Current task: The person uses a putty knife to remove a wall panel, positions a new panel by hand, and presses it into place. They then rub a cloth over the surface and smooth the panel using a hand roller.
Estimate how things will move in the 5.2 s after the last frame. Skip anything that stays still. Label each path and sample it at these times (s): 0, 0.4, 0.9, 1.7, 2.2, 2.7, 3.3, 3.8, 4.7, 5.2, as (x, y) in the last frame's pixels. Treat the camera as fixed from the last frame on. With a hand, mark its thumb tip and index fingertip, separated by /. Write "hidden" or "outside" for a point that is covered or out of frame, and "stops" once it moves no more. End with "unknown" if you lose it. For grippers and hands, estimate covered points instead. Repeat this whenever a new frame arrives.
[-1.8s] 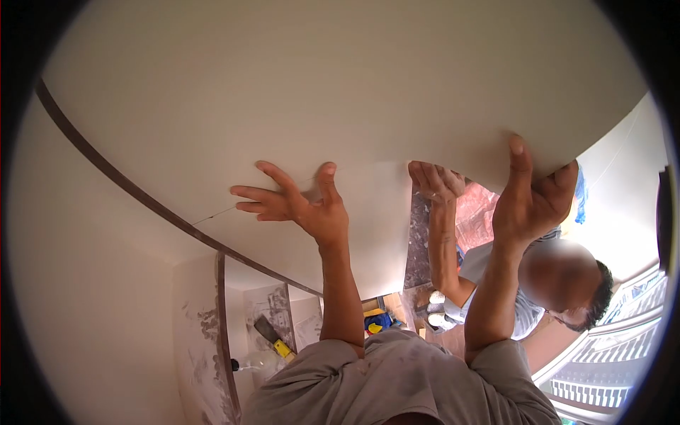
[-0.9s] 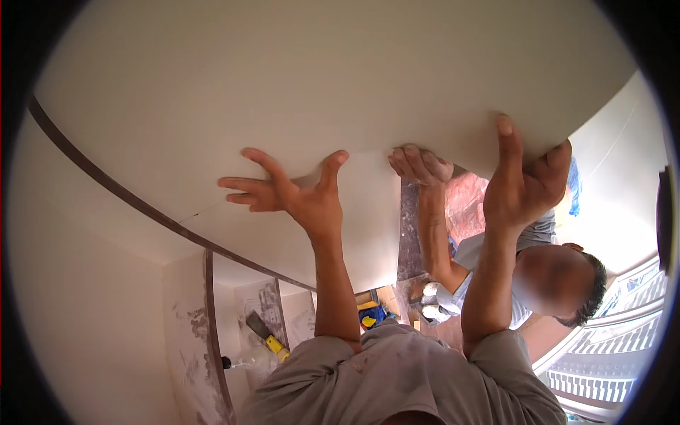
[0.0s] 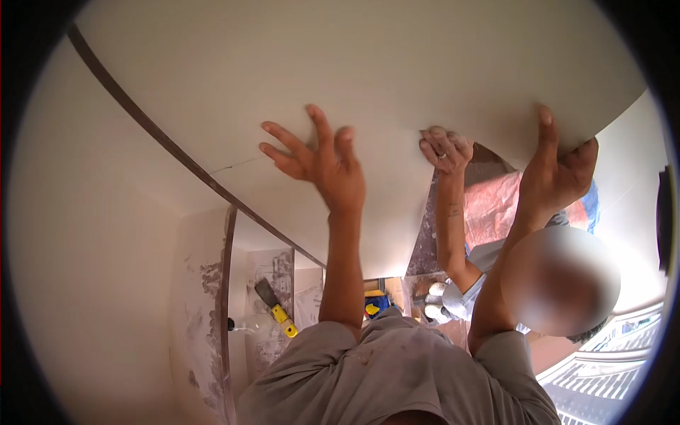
large cream laminate panel: (367, 58) (376, 46) (376, 53) (403, 39) (428, 45) (429, 34) (429, 46) (413, 42) (408, 42) (400, 44)
left hand: (350, 130)/(314, 106) (330, 126)/(295, 107) (314, 137)/(245, 133) (393, 125)/(311, 101) (408, 124)/(332, 93) unknown
right hand: (543, 109)/(558, 112) (545, 112)/(561, 115) (546, 113)/(564, 115) (536, 101)/(552, 98) (535, 92)/(565, 77) (527, 84)/(543, 99) (532, 78)/(542, 81) (518, 127)/(530, 108) (468, 118)/(458, 121) (468, 119)/(461, 114)

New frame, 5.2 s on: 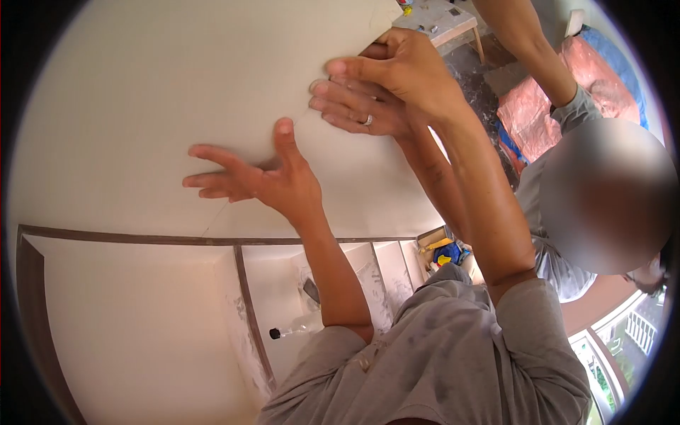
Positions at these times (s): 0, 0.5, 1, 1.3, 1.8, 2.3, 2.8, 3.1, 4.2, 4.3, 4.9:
large cream laminate panel: (191, 80) (175, 81) (169, 90) (172, 99) (178, 76) (167, 100) (152, 153) (181, 155) (130, 58) (124, 54) (113, 84)
right hand: (345, 62)/(353, 53) (278, 195)/(262, 155) (311, 158)/(275, 119) (317, 167)/(292, 137) (237, 202)/(219, 160) (315, 184)/(304, 149) (296, 196)/(271, 171) (292, 184)/(255, 171) (209, 185)/(168, 172) (205, 188)/(165, 175) (175, 145)/(118, 130)

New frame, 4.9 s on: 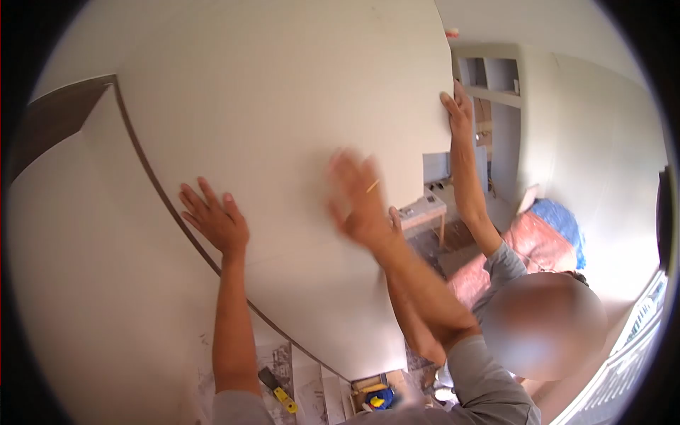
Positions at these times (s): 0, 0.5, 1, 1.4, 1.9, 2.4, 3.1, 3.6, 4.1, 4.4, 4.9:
large cream laminate panel: (287, 117) (282, 106) (302, 105) (312, 127) (254, 111) stops
blue, red, yellow and black cloth: (379, 398) (379, 398) (379, 398) (379, 398) (379, 398) (379, 398) (379, 398) (379, 398) (378, 397) (378, 397) (372, 386)
left hand: (228, 192)/(201, 176) (223, 196)/(192, 183) (224, 193)/(192, 181) (226, 192)/(193, 180) (227, 192)/(194, 180) (262, 246)/(235, 231) (339, 343)/(318, 332) (378, 416)/(373, 414) (381, 407)/(384, 396) (379, 403)/(381, 397) (370, 391)/(370, 389)
right hand: (335, 192)/(339, 158) (442, 39)/(447, 43) (462, 31)/(472, 34) (503, 50)/(525, 53) (344, 265)/(351, 235) (309, 283)/(300, 259) (309, 274)/(307, 246) (339, 317)/(333, 307) (364, 315)/(360, 305) (366, 316)/(363, 306) (365, 336)/(365, 323)

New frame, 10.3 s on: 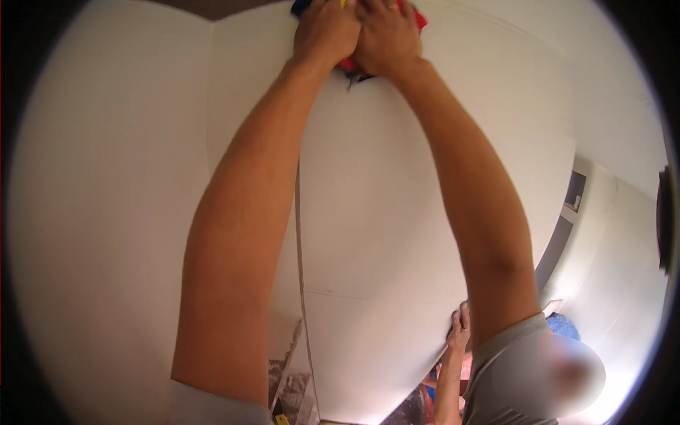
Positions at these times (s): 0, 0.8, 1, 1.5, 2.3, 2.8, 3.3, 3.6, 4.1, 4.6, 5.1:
blue, red, yellow and black cloth: (359, 27) (339, 257) (346, 253) (360, 69) (464, 156) (427, 286) (466, 108) (483, 88) (414, 85) (445, 209) (501, 106)
left hand: (355, 7)/(348, 5) (339, 281)/(317, 255) (343, 274)/(320, 249) (344, 84)/(331, 48) (450, 164)/(459, 127) (417, 294)/(422, 268) (462, 102)/(470, 76) (477, 82)/(481, 55) (393, 86)/(403, 50) (425, 208)/(442, 174) (502, 61)/(506, 37)
right hand: (352, 32)/outside (336, 275)/(319, 246) (340, 266)/(320, 243) (354, 62)/(333, 40) (467, 156)/(465, 123) (422, 285)/(432, 258) (474, 106)/(484, 75) (485, 90)/(495, 60) (414, 77)/(417, 44) (445, 201)/(458, 170) unknown

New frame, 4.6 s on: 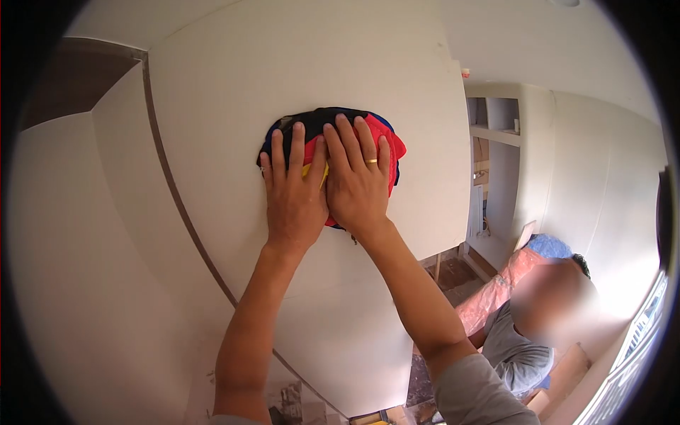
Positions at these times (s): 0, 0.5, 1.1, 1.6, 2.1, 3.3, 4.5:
blue, red, yellow and black cloth: (331, 161) (359, 51) (372, 178) (394, 210) (389, 140) (363, 187) (388, 178)
left hand: (315, 169)/(316, 132) (341, 12)/outside (366, 180)/(372, 145) (387, 227)/(379, 193) (377, 98)/(381, 59) (345, 129)/(343, 88) (379, 177)/(390, 148)

